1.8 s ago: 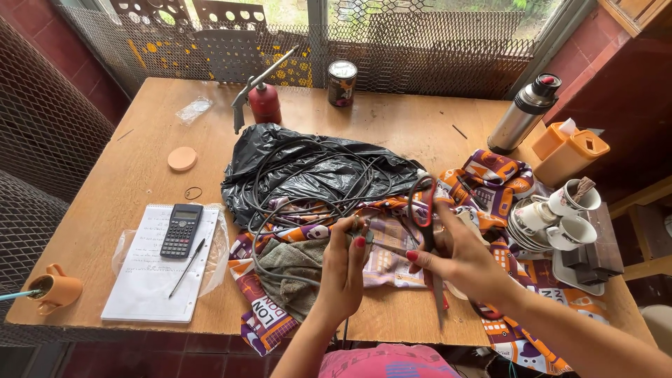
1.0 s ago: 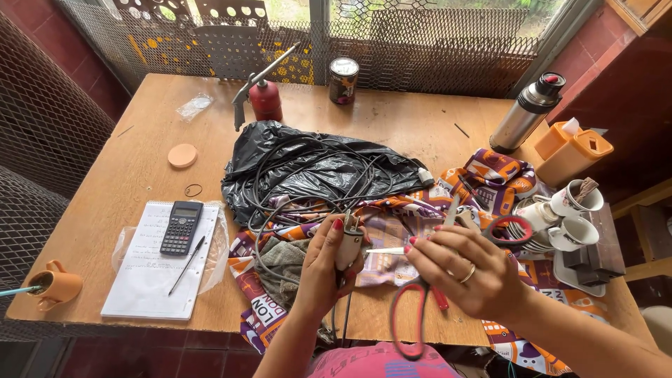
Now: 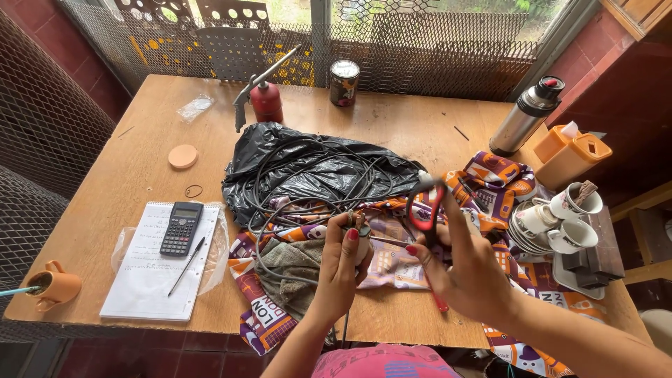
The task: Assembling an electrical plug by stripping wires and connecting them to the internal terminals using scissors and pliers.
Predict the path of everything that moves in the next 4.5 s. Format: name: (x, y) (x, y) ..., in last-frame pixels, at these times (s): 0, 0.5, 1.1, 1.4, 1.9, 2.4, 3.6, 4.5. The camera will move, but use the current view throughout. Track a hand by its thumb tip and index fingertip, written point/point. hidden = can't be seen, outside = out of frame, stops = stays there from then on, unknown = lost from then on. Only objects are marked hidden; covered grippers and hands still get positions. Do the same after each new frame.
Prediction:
red and black scissors: (430, 226) (435, 287) (436, 269) (441, 264) (439, 236) (437, 280) (447, 261) (433, 281)
white plug with dark grey cable: (359, 242) (356, 272) (351, 238) (358, 243) (364, 240) (372, 245) (364, 247) (362, 247)
left hand: (354, 233)/(363, 225) (364, 280)/(372, 272) (349, 215)/(361, 221) (355, 219)/(369, 229) (359, 219)/(371, 230) (369, 247)/(377, 231) (362, 222)/(361, 240) (356, 250)/(367, 241)
right hand: (414, 251)/(442, 188) (414, 282)/(384, 261) (432, 268)/(427, 249) (426, 271)/(412, 255) (420, 257)/(434, 214) (413, 260)/(384, 241) (420, 270)/(414, 258) (403, 268)/(393, 257)

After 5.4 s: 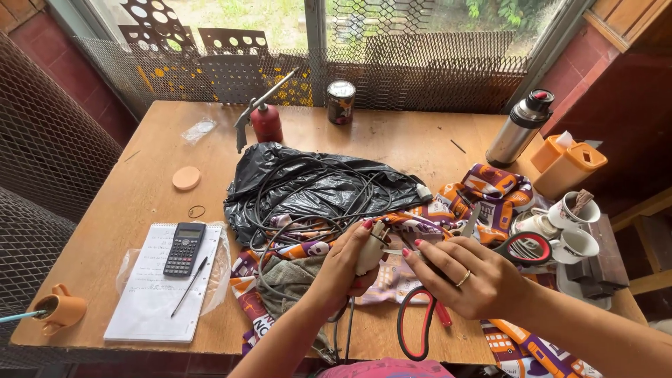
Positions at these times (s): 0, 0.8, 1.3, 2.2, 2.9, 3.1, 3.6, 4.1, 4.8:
red and black scissors: (449, 265) (439, 231) (416, 252) (450, 263) (440, 269) (435, 265) (417, 254) (397, 276) (392, 281)
white plug with dark grey cable: (370, 250) (370, 239) (364, 233) (367, 253) (367, 248) (363, 247) (329, 237) (242, 312) (345, 334)
left hand: (367, 226)/(376, 240) (365, 223)/(373, 233) (366, 234)/(368, 225) (367, 227)/(374, 244) (363, 229)/(362, 243) (354, 223)/(360, 243) (333, 243)/(331, 224) (267, 310)/(257, 302) (280, 308)/(272, 284)
right hand: (420, 270)/(410, 256) (407, 249)/(419, 212) (396, 248)/(379, 233) (412, 269)/(404, 257) (410, 261)/(399, 246) (396, 266)/(391, 246) (394, 238)/(385, 224) (385, 269)/(396, 246) (319, 300)/(292, 279)

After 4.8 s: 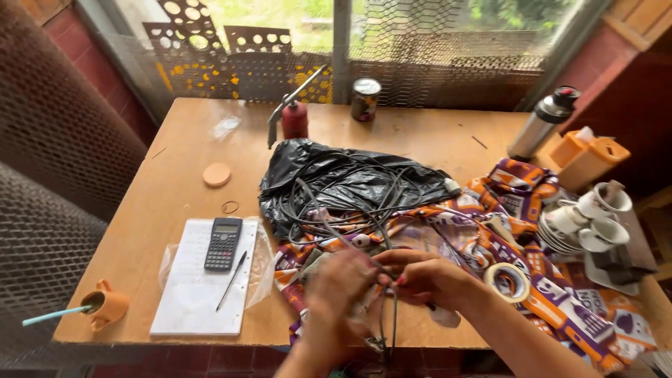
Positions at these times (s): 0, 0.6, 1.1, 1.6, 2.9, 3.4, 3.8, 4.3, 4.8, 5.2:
white plug with dark grey cable: (443, 313) outside outside outside outside outside outside outside hidden hidden
left hand: (376, 290)/(374, 266) (406, 216)/(435, 226) (499, 294)/(497, 307) (443, 360)/(433, 355) (440, 349)/(476, 365) (417, 350)/outside outside unknown
right hand: (405, 284)/(373, 265) outside unknown

